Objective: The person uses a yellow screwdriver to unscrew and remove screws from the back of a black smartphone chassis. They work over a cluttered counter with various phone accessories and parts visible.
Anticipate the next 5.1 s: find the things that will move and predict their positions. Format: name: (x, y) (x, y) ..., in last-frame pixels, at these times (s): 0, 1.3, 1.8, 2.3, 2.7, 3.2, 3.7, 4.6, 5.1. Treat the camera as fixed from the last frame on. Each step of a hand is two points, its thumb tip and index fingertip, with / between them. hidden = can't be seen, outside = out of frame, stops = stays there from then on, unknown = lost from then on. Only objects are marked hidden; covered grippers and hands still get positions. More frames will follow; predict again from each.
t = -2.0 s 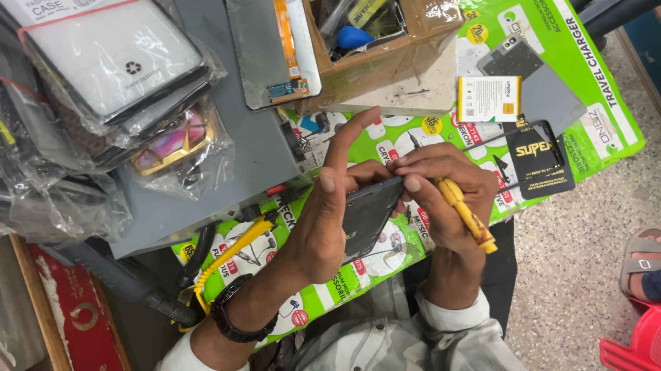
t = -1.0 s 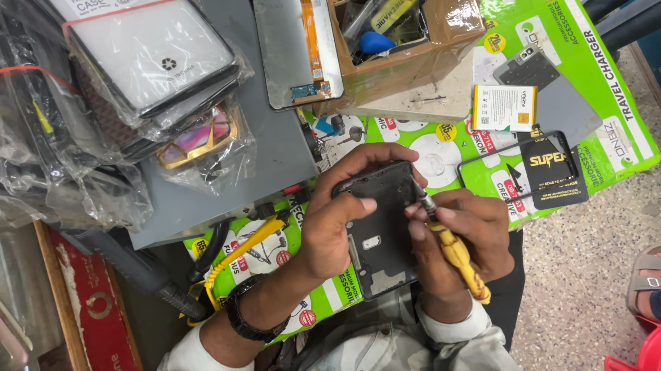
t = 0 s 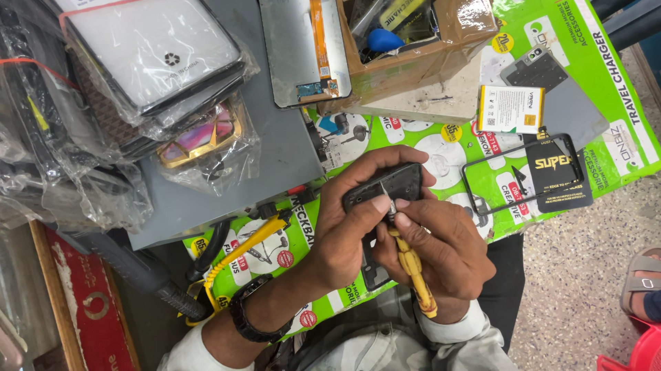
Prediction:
black smartphone chassis: (384, 211) (385, 202) (382, 203) (383, 202) (382, 203) (382, 204) (386, 226) stops
yellow screwdriver: (408, 258) (412, 261) (413, 262) (414, 262) (412, 261) (415, 264) (431, 264) (421, 260) (423, 259)
left hand: (380, 204)/(417, 160) (391, 202)/(425, 176) (388, 207)/(418, 179) (380, 214)/(415, 171) (382, 212)/(420, 179) (389, 207)/(422, 185) (382, 207)/(404, 167) (379, 201)/(380, 187) (379, 201)/(385, 189)
right hand: (379, 226)/(403, 217) (384, 227)/(411, 225) (385, 230)/(414, 226) (386, 235)/(412, 229) (383, 234)/(411, 227) (386, 234)/(414, 225) (408, 237)/(434, 231) (397, 226)/(421, 223) (400, 227)/(424, 223)

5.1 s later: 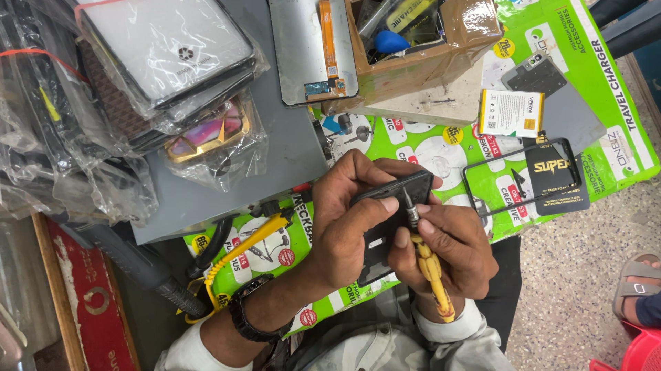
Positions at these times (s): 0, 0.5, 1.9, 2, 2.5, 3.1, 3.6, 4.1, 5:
black smartphone chassis: (388, 225) (387, 222) (393, 206) (391, 205) (389, 206) (392, 239) (404, 246) (396, 253) (351, 280)
yellow screwdriver: (428, 260) (422, 262) (432, 263) (431, 262) (437, 258) (494, 230) (501, 232) (511, 231) (520, 293)
left hand: (386, 200)/(392, 189) (386, 202)/(390, 189) (421, 206)/(433, 182) (421, 203)/(432, 176) (427, 202)/(433, 178) (337, 151)/(387, 182) (359, 164)/(400, 195) (397, 186)/(417, 197) (436, 288)/(411, 236)
right hand: (404, 227)/(429, 224) (395, 231)/(421, 227) (413, 231)/(439, 223) (413, 233)/(442, 225) (420, 223)/(446, 219) (527, 223)/(497, 216) (530, 217)/(494, 211) (545, 239)/(497, 202) (493, 267)/(500, 260)

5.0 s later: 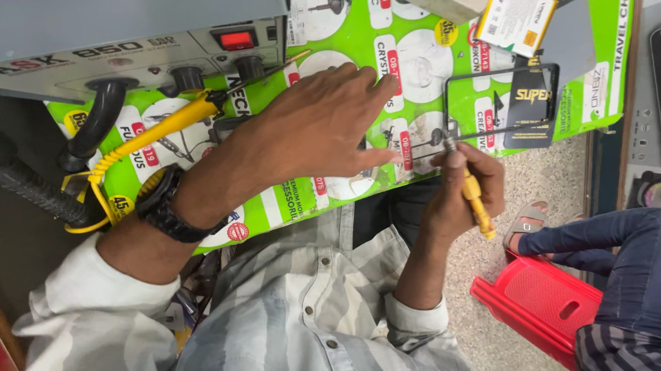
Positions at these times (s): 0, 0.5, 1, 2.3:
black smartphone chassis: (284, 129) (321, 130) (321, 128) (350, 139)
yellow screwdriver: (471, 188) (427, 211) (390, 205) (395, 192)
left hand: (391, 161)/(382, 90) (336, 191)/(346, 130) (334, 174)/(340, 130) (334, 165)/(338, 116)
right hand: (456, 155)/(464, 150) (405, 172)/(423, 176) (369, 165)/(385, 171) (374, 151)/(387, 155)

